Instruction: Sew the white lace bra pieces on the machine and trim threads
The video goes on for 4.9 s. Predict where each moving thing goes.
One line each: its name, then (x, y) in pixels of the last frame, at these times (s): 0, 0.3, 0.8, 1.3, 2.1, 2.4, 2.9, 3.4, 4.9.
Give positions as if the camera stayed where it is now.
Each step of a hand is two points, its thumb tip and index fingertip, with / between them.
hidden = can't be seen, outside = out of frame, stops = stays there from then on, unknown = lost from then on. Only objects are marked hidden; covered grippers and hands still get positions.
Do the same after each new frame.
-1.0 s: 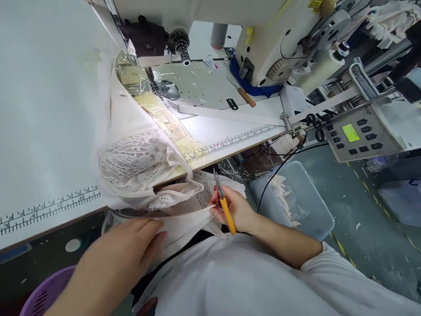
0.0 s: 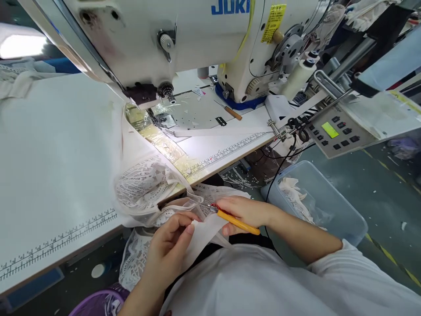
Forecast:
scissors with red and orange handles: (225, 215) (222, 222) (222, 223) (227, 212) (218, 224) (223, 230) (258, 231) (316, 188) (168, 222)
white lace bra piece: (161, 250) (154, 252) (149, 253) (151, 254) (152, 261) (149, 264) (153, 266) (198, 255) hidden
white lace bra piece: (145, 177) (145, 177) (145, 177) (145, 177) (145, 177) (145, 177) (145, 177) (145, 177) (114, 248)
left hand: (192, 225)/(195, 234) (183, 225)/(186, 230) (181, 224)/(184, 228) (181, 225)/(187, 229) (184, 230)/(189, 233) (180, 233)/(184, 234) (134, 287)/(141, 256) outside/(163, 285) unknown
right hand: (216, 239)/(227, 219) (217, 250)/(227, 222) (217, 246)/(227, 224) (217, 235)/(231, 218) (205, 239)/(216, 224) (208, 243)/(214, 233) (232, 255)/(239, 243) (285, 193)/(289, 190) (169, 230)/(168, 221)

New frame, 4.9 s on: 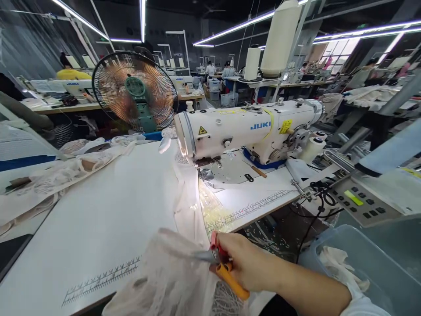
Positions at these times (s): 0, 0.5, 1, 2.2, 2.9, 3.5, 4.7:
scissors with red and orange handles: (219, 262) (207, 267) (218, 269) (208, 259) (204, 261) (239, 300) (232, 285)
white lace bra piece: (168, 281) (200, 262) outside (207, 314) (211, 313) outside (180, 315)
right hand: (218, 270)/(220, 260) (219, 305)/(219, 300) (230, 271)/(223, 267) (221, 265)/(229, 254) (218, 263)/(226, 258) outside/(251, 313) (229, 300)/(234, 286)

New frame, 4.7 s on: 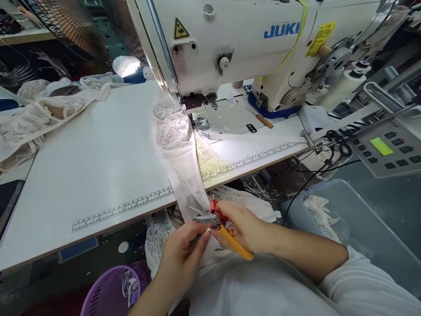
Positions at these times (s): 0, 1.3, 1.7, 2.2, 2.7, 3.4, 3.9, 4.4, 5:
scissors with red and orange handles: (218, 225) (215, 241) (222, 239) (236, 238) (242, 231) (243, 231) (226, 216) (219, 207) (226, 226)
white lace bra piece: (168, 246) (187, 250) (187, 260) (186, 264) (196, 258) (198, 256) (207, 271) (201, 269) (190, 264)
left hand: (207, 232)/(212, 242) (203, 251)/(206, 257) (178, 260)/(177, 270) (160, 243)/(165, 245) (168, 239)/(172, 227) (175, 230)/(175, 218) (200, 231)/(199, 212) (201, 228)/(207, 237) (200, 224)/(194, 236)
right hand: (215, 235)/(220, 226) (220, 258)/(218, 246) (232, 247)/(232, 240) (225, 242)/(236, 241) (225, 240)/(236, 237) (227, 234)/(237, 233) (204, 239)/(208, 220) (194, 230)/(204, 218) (224, 264)/(234, 233)

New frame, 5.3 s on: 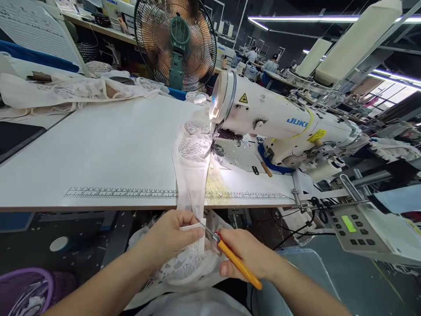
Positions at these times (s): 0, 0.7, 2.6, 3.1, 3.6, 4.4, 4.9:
scissors with red and orange handles: (222, 245) hidden (254, 252) (267, 273) (247, 187) (270, 202) (261, 257)
white lace bra piece: (187, 263) (189, 259) (173, 239) (161, 288) (156, 196) (140, 211) outside

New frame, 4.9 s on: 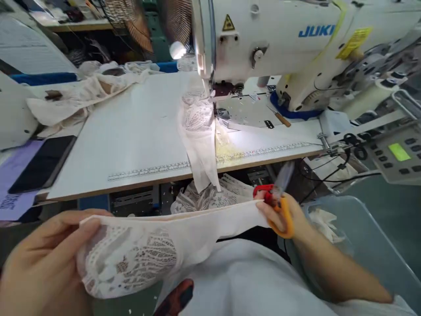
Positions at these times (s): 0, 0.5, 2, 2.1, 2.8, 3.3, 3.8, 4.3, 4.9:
scissors with red and orange handles: (276, 200) (258, 191) (257, 185) (258, 186) (254, 206) (253, 208) (255, 209) (254, 208) (273, 196)
white lace bra piece: (148, 253) (191, 205) (209, 186) (209, 186) (204, 184) stops
right hand: (256, 203)/(258, 206) (249, 192)/(254, 195) (250, 194)/(254, 195) (250, 194)/(253, 195) (249, 218)/(256, 211) (247, 221)/(257, 215) (250, 220)/(260, 217) (249, 219)/(260, 216) (259, 199)/(263, 195)

